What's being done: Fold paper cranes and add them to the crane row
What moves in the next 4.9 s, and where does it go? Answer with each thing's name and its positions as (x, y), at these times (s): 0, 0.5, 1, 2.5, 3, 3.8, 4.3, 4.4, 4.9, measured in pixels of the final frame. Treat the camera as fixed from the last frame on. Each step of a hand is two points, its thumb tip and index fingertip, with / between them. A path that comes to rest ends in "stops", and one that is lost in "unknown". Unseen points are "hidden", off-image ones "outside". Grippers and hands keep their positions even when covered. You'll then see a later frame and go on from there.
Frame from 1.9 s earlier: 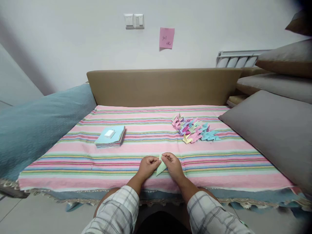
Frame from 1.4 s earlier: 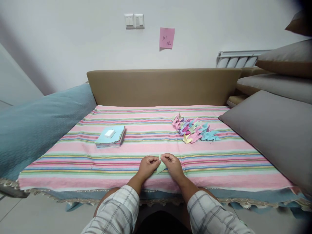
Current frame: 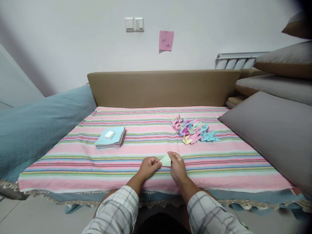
light green origami paper: (166, 161) (166, 160) (160, 158) (163, 156) (161, 151) (160, 153) stops
left hand: (161, 163)/(160, 166) (162, 163)/(160, 165) (164, 162)/(158, 169) (160, 158)/(162, 162) (160, 158)/(162, 155) (159, 157)/(162, 154) (157, 156)/(157, 151) (157, 156)/(156, 151) (156, 156)/(154, 160)
right hand: (169, 152)/(168, 155) (171, 151)/(170, 153) (166, 150)/(165, 152) (167, 154)/(166, 151) (163, 155)/(165, 151) (163, 157)/(165, 150) (166, 154)/(165, 149) (167, 154)/(166, 150) (167, 154)/(168, 149)

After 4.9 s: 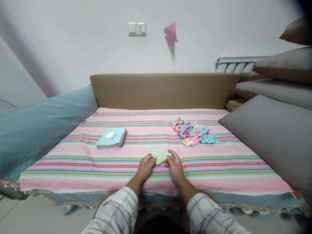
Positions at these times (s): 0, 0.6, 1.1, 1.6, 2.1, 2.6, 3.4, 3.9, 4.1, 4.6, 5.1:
light green origami paper: (159, 155) (159, 156) (161, 160) (161, 157) (159, 157) (163, 156) (162, 155) (159, 157) (159, 161) (159, 162) (159, 155)
left hand: (157, 157)/(155, 162) (158, 160)/(154, 163) (160, 164)/(156, 167) (159, 159)/(155, 164) (152, 154)/(150, 159) (155, 156)/(152, 156) (154, 156)/(150, 149) (143, 162)/(146, 160) (143, 164)/(147, 162) (143, 163)/(146, 161) (145, 162)/(145, 161)
right hand: (167, 155)/(168, 150) (168, 155)/(167, 154) (169, 154)/(166, 154) (172, 156)/(167, 158) (166, 158)/(169, 157) (165, 158)/(167, 154) (168, 156)/(168, 152) (167, 156)/(172, 149) (167, 158)/(172, 148) (174, 164)/(169, 159) (174, 162)/(172, 161)

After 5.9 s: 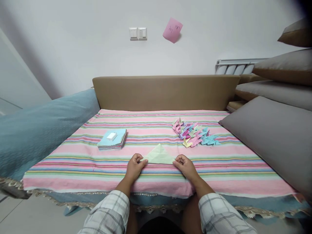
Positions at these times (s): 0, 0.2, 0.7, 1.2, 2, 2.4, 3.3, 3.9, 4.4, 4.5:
left hand: (147, 160)/(143, 159) (148, 161)/(145, 156) (146, 160)/(144, 161) (146, 163)/(147, 159) (156, 169)/(162, 162) (161, 180)/(163, 164) stops
right hand: (173, 162)/(176, 162) (174, 162)/(173, 157) (173, 162)/(175, 163) (175, 163)/(174, 160) (177, 162)/(174, 160) (178, 161)/(176, 157) (167, 172)/(164, 165) (176, 161)/(175, 164) (181, 157)/(180, 159) (179, 160)/(177, 160)

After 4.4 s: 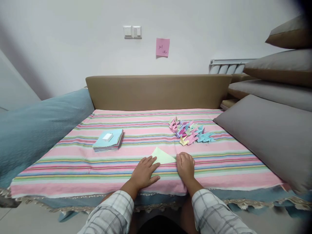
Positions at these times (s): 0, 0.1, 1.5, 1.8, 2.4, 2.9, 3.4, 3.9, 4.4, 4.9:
light green origami paper: (161, 157) (161, 157) (157, 159) (157, 159) (158, 158) (158, 159) (159, 164) (160, 165) (161, 157) (161, 158)
left hand: (159, 178)/(160, 164) (159, 178)/(160, 164) (143, 166)/(143, 169) (146, 167)/(144, 160) (146, 167)/(145, 162) (144, 166)/(144, 164) (142, 167)/(145, 167) (144, 174)/(150, 166) (152, 176)/(151, 164) (147, 165)/(149, 161)
right hand: (178, 155)/(177, 158) (176, 159)/(174, 159) (172, 161)/(174, 165) (169, 163)/(171, 157) (169, 163)/(170, 157) (171, 164)/(170, 162) (176, 167)/(168, 165) (176, 164)/(169, 160) (168, 169)/(166, 165) (168, 172)/(164, 171)

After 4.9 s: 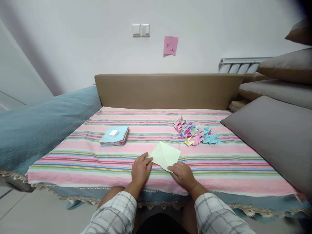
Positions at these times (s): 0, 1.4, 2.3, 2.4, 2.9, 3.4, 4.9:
left hand: (151, 162)/(153, 158) (145, 164)/(147, 162) (145, 159)/(144, 161) (145, 160)/(144, 160) (162, 177)/(164, 167) (163, 177)/(162, 168) (163, 176)/(161, 162)
right hand: (171, 171)/(168, 169) (178, 164)/(175, 162) (175, 159)/(177, 162) (175, 160)/(177, 160) (176, 160)/(176, 157) (175, 160)/(174, 158) (168, 168)/(167, 163)

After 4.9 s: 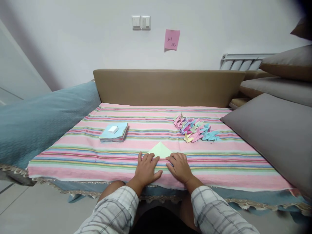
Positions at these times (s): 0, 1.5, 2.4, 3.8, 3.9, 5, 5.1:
light green origami paper: (160, 151) (160, 152) (161, 152) (161, 160) stops
left hand: (162, 171)/(160, 158) (145, 162)/(144, 158) (146, 157)/(146, 155) (150, 168)/(150, 155) (148, 166)/(150, 156) (148, 164)/(150, 161) (149, 165)/(150, 162)
right hand: (167, 164)/(166, 159) (179, 157)/(180, 161) (176, 159)/(175, 155) (176, 160)/(173, 157) (176, 160)/(173, 157) (174, 166)/(170, 163) (174, 165)/(171, 163)

